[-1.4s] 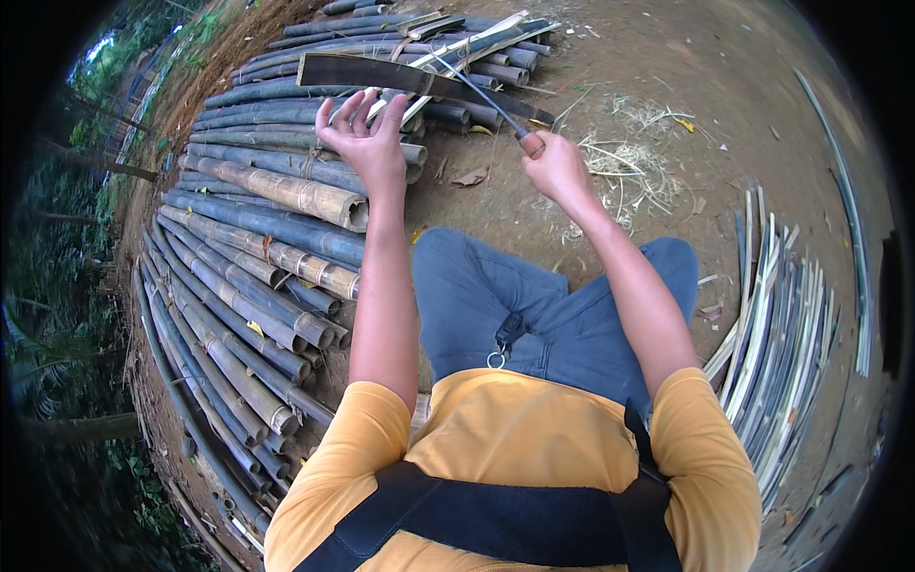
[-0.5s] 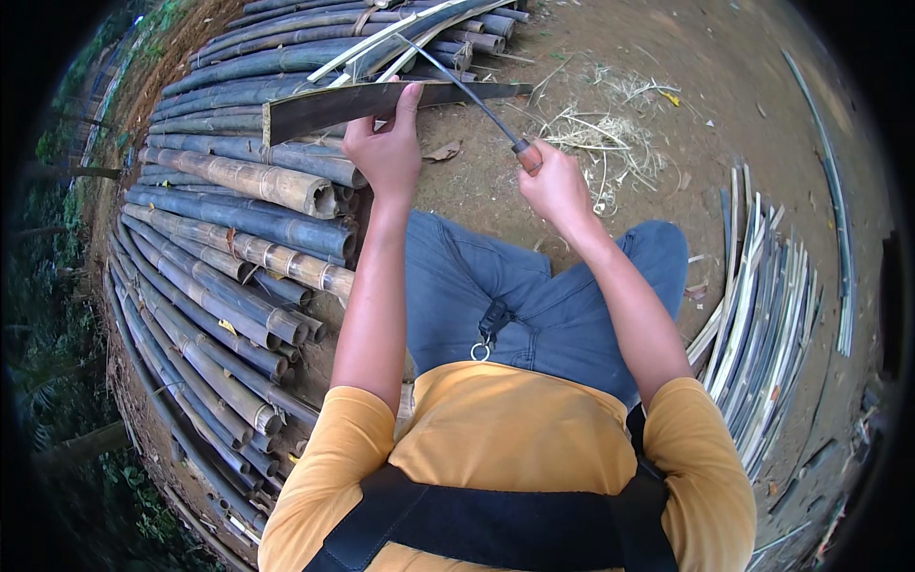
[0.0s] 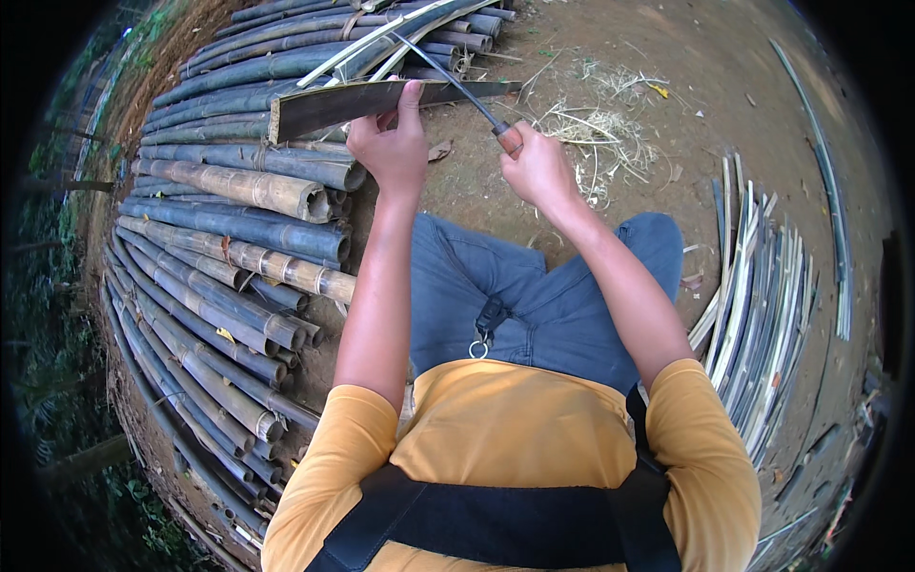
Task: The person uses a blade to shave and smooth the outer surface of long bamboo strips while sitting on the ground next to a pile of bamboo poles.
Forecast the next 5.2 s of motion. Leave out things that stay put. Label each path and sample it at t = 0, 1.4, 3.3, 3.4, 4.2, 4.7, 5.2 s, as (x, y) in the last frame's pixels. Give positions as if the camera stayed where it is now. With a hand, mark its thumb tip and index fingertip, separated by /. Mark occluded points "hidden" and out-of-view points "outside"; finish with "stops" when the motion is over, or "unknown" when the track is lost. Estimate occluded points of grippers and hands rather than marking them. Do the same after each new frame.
long bamboo strip: (426, 92) (410, 92) (369, 116) (371, 116) (377, 131) (363, 132) (377, 105)
machete with wooden handle: (462, 89) (525, 103) (553, 146) (551, 146) (563, 151) (563, 153) (524, 117)
left hand: (416, 86)/(399, 81) (377, 94)/(368, 86) (260, 116)/(251, 114) (258, 116)/(249, 114) (245, 139)/(242, 136) (249, 138)/(246, 136) (277, 93)/(271, 88)
right hand: (511, 153)/(518, 148) (541, 141)/(543, 144) (565, 177)/(566, 179) (563, 176)/(564, 178) (568, 180)/(574, 187) (571, 182)/(579, 189) (544, 172)/(554, 175)

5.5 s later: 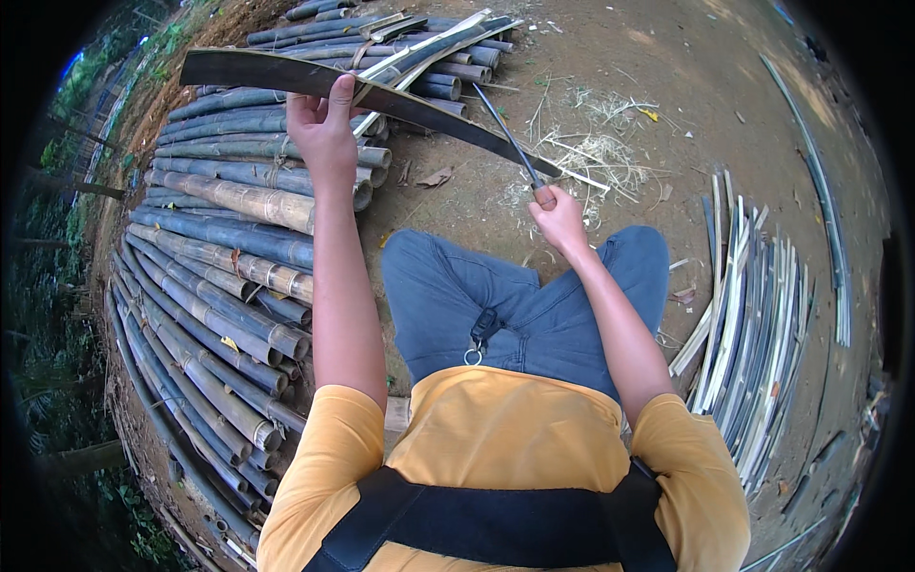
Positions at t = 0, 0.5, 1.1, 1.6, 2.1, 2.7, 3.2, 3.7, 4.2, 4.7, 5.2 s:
long bamboo strip: (400, 106) (413, 101) (409, 99) (413, 101) (414, 94) (390, 97) (392, 98) (384, 113) (387, 115) (383, 127) (391, 121)
machete with wooden handle: (512, 140) (496, 131) (512, 136) (510, 136) (577, 183) (530, 154) (485, 143) (472, 145) (504, 156) (510, 162) (526, 164)
left hand: (344, 77)/(329, 71) (366, 69)/(350, 66) (376, 70)/(361, 67) (380, 63)/(362, 61) (341, 68)/(328, 66) (320, 72)/(320, 68) (323, 74)/(327, 71) (312, 92)/(316, 86) (302, 94)/(305, 87) (292, 113)/(291, 102) (292, 104)/(293, 94)
right hand: (534, 202)/(545, 206) (525, 200)/(532, 195) (546, 200)/(547, 195) (547, 194)/(550, 197) (571, 206)/(573, 206) (548, 204)/(552, 202) (524, 200)/(526, 193) (517, 193)/(519, 197) (538, 201)/(537, 199) (537, 196)/(540, 200) (545, 196)/(548, 197)

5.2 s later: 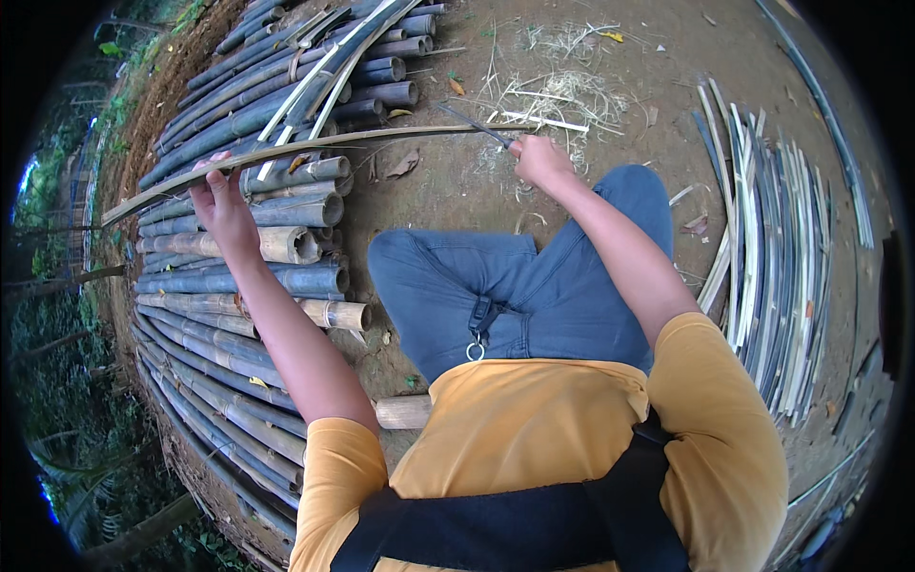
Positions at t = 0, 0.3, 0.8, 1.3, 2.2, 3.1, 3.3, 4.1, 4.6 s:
long bamboo strip: (315, 143) (315, 144) (318, 144) (314, 139) (301, 137) (283, 176) (290, 171) (290, 144) (287, 156)
machete with wooden handle: (483, 129) (476, 131) (490, 128) (491, 125) (527, 127) (496, 144) (473, 149) (511, 143) (511, 145)
left hand: (209, 173)/(210, 159) (207, 174)/(209, 160) (206, 176)/(206, 164) (204, 169)/(207, 158) (204, 162)/(202, 151) (173, 188)/(168, 205) (173, 186)/(169, 195) (165, 177)/(180, 170) (180, 163)/(181, 179)
right hand: (513, 157)/(519, 156) (513, 154)/(520, 156) (527, 153)/(532, 155) (521, 145)/(526, 146) (551, 146)/(561, 145) (517, 166)/(525, 167) (506, 172)/(512, 173) (521, 168)/(530, 173) (528, 170)/(537, 174)

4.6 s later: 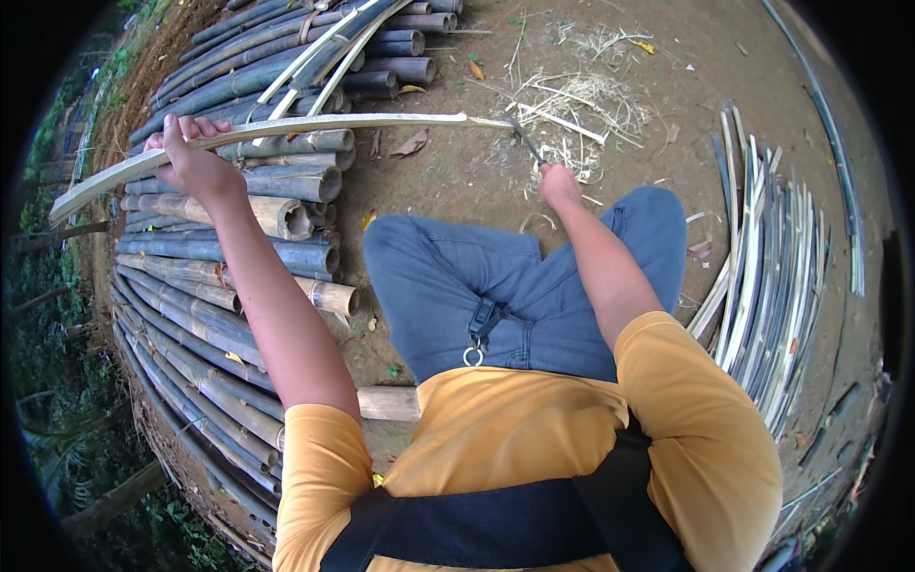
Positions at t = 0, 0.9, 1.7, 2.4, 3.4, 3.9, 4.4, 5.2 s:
long bamboo strip: (293, 124) (280, 91) (293, 97) (289, 110) (292, 80) (308, 77) (324, 61) (320, 36)
machete with wooden handle: (528, 142) (511, 147) (510, 139) (502, 145) (486, 84) (508, 105) (460, 109) (447, 61)
left hand: (170, 123)/(168, 142) (157, 67)/(150, 72) (204, 69)/(178, 74) (194, 94)/(157, 87) (253, 60)/(189, 42) (241, 64)/(225, 66) (262, 43)/(239, 47) (286, 23)/(271, 20)
right hand: (542, 170)/(550, 175) (525, 170)/(532, 177) (520, 170)/(522, 176) (522, 179)/(526, 180) (524, 152)/(528, 153) (538, 165)/(542, 169) (499, 188)/(502, 180) (512, 170)/(519, 161)

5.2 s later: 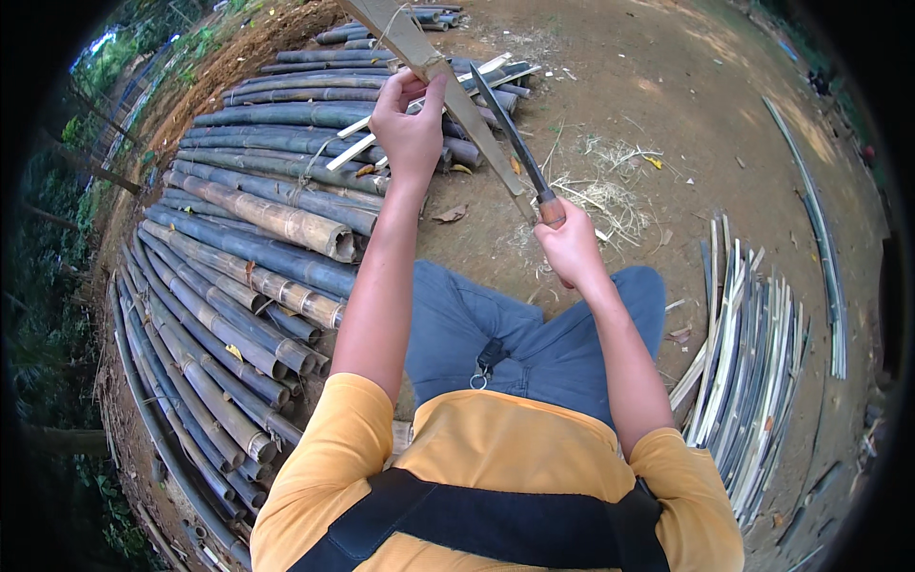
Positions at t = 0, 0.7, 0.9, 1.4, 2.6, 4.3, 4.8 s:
long bamboo strip: (455, 97) (463, 102) (469, 103) (460, 116) (467, 130) (455, 124) (440, 119)
machete with wooden handle: (518, 143) (520, 163) (512, 154) (518, 171) (543, 186) (553, 217) (538, 210)
left hand: (440, 79)/(428, 72) (446, 81)/(433, 74) (449, 82)/(437, 75) (437, 90)/(425, 79) (441, 103)/(427, 101) (424, 102)/(414, 97) (412, 100)/(401, 93)
right hand: (543, 226)/(549, 222) (540, 226)/(543, 223) (537, 231)/(539, 231) (539, 229)/(540, 233) (574, 252)/(573, 247) (587, 279)/(589, 271) (578, 284)/(582, 277)

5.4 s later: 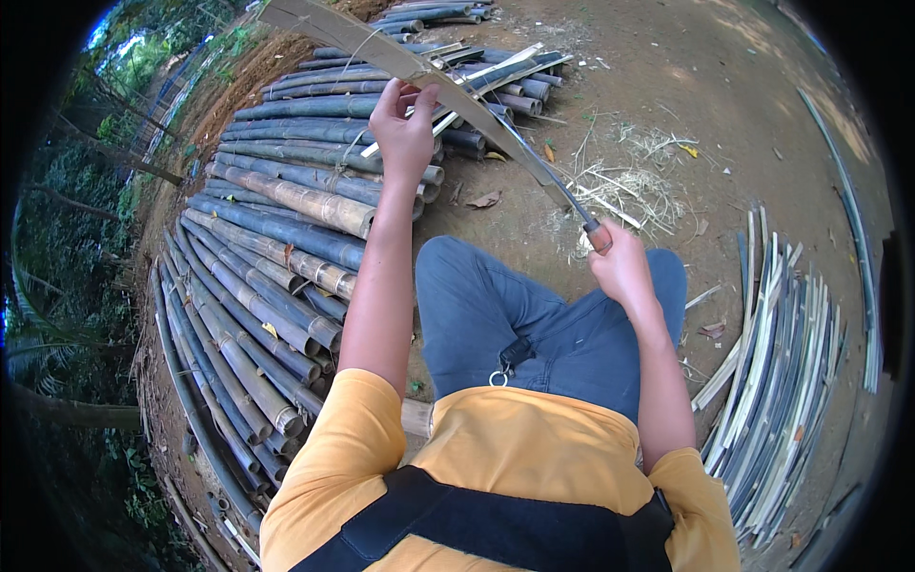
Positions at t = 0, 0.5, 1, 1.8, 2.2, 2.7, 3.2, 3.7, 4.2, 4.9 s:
long bamboo strip: (457, 97) (450, 109) (414, 127) (413, 132) (409, 141) (393, 148) (395, 153) (394, 159) (415, 156) (409, 131)
machete with wooden handle: (555, 179) (524, 157) (531, 183) (540, 188) (539, 194) (528, 192) (529, 196) (532, 198) (536, 199) (539, 194)
left hand: (434, 86)/(427, 75) (428, 94)/(416, 84) (371, 112)/(370, 105) (350, 121)/(341, 113) (342, 126)/(337, 123) (334, 140)/(332, 137) (332, 140)/(335, 141) (328, 145)/(331, 145) (331, 135)/(335, 137) (355, 112)/(351, 106)
right hand: (597, 250)/(603, 245) (562, 224)/(564, 220) (558, 219)/(560, 224) (558, 228)/(559, 231) (550, 230)/(552, 234) (547, 229)/(548, 233) (549, 230)/(550, 232) (549, 229)/(553, 232) (539, 231)/(545, 236) (561, 227)/(565, 233)

